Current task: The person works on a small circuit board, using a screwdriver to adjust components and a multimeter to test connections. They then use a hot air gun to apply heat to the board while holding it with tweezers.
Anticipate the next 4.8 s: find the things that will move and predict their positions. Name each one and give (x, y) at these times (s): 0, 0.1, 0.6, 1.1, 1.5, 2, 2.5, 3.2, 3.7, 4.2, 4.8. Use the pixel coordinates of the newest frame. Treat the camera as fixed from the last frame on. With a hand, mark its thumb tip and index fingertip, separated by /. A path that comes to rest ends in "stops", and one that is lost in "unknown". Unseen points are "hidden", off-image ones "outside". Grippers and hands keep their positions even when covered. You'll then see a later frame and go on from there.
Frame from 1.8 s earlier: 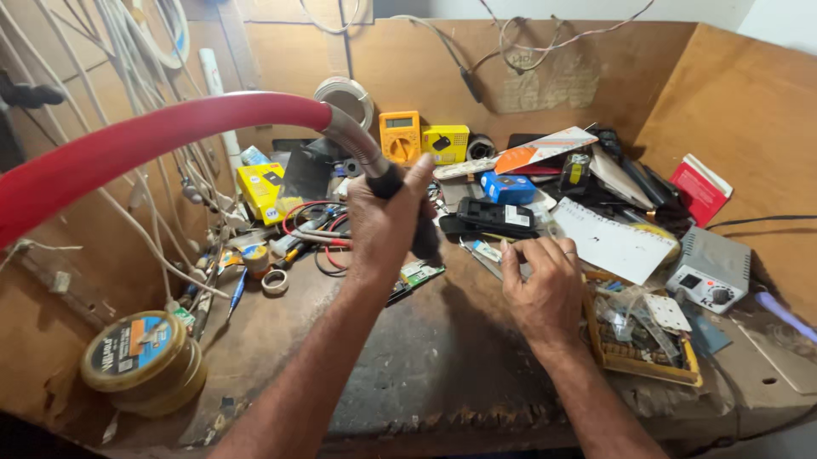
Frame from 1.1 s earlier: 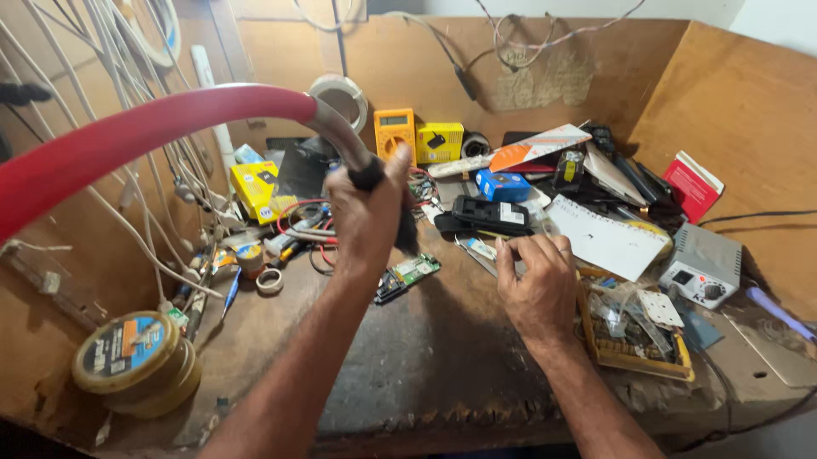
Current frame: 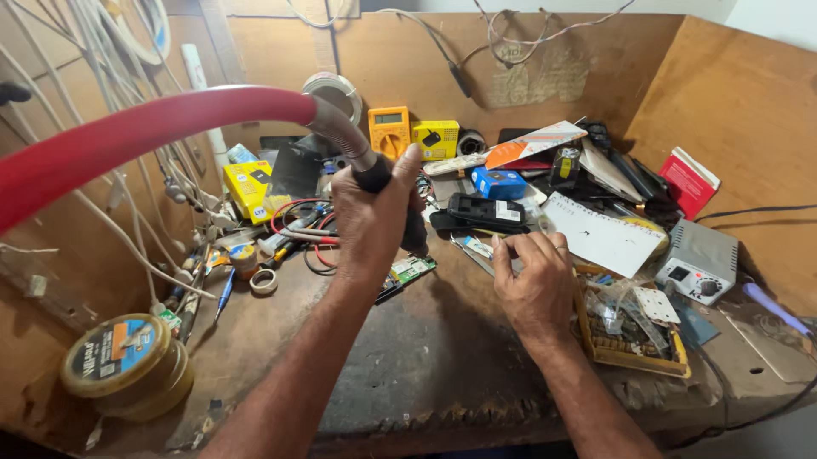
black hot air gun with red hose: (377, 177) (364, 175) (368, 175) (369, 181) (381, 184) (377, 187) (373, 187) (366, 176) (369, 179) (364, 173) (353, 171)
left hand: (408, 149)/(408, 188) (402, 147)/(406, 185) (407, 154)/(409, 191) (409, 155)/(407, 193) (413, 154)/(412, 194) (408, 157)/(408, 196) (405, 155)/(407, 193) (405, 152)/(402, 195) (402, 151)/(405, 187) (395, 149)/(394, 183) (391, 146)/(395, 181)

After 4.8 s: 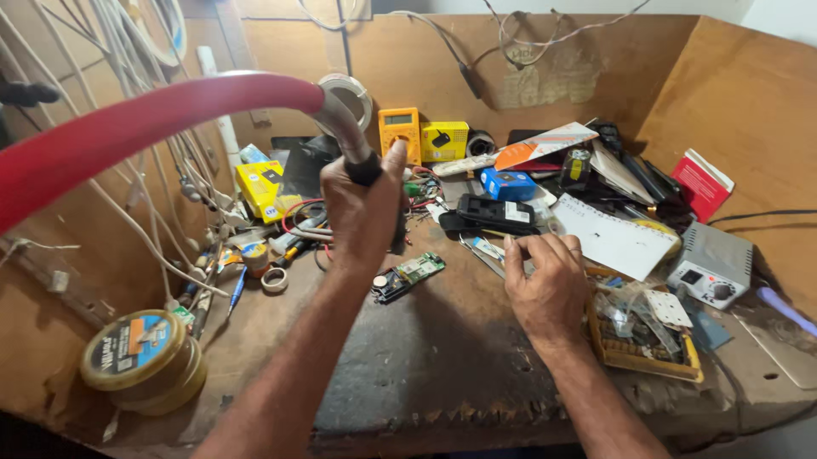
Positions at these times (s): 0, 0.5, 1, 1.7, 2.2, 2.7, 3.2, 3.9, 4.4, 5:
black hot air gun with red hose: (366, 172) (387, 171) (387, 176) (386, 176) (382, 177) (378, 176) (376, 174) (386, 178) stops
left hand: (405, 148)/(407, 182) (428, 150)/(428, 186) (428, 153)/(428, 183) (429, 153)/(428, 190) (423, 153)/(421, 186) (413, 148)/(417, 187) (412, 150)/(417, 187) (420, 151)/(418, 187) (420, 153)/(419, 188) (427, 154)/(431, 185)

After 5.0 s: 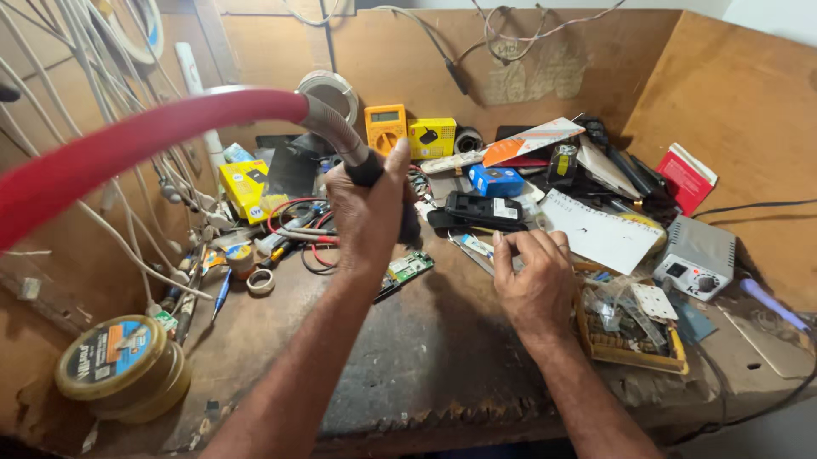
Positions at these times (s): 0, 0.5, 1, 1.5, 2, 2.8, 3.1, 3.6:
black hot air gun with red hose: (368, 172) (367, 172) (349, 172) (352, 169) (357, 174) (362, 179) (366, 178) (358, 175)
left hand: (409, 149)/(413, 181) (409, 151)/(411, 184) (387, 147)/(388, 182) (390, 146)/(393, 179) (396, 147)/(394, 184) (403, 153)/(402, 189) (400, 150)/(403, 186) (395, 145)/(396, 182)

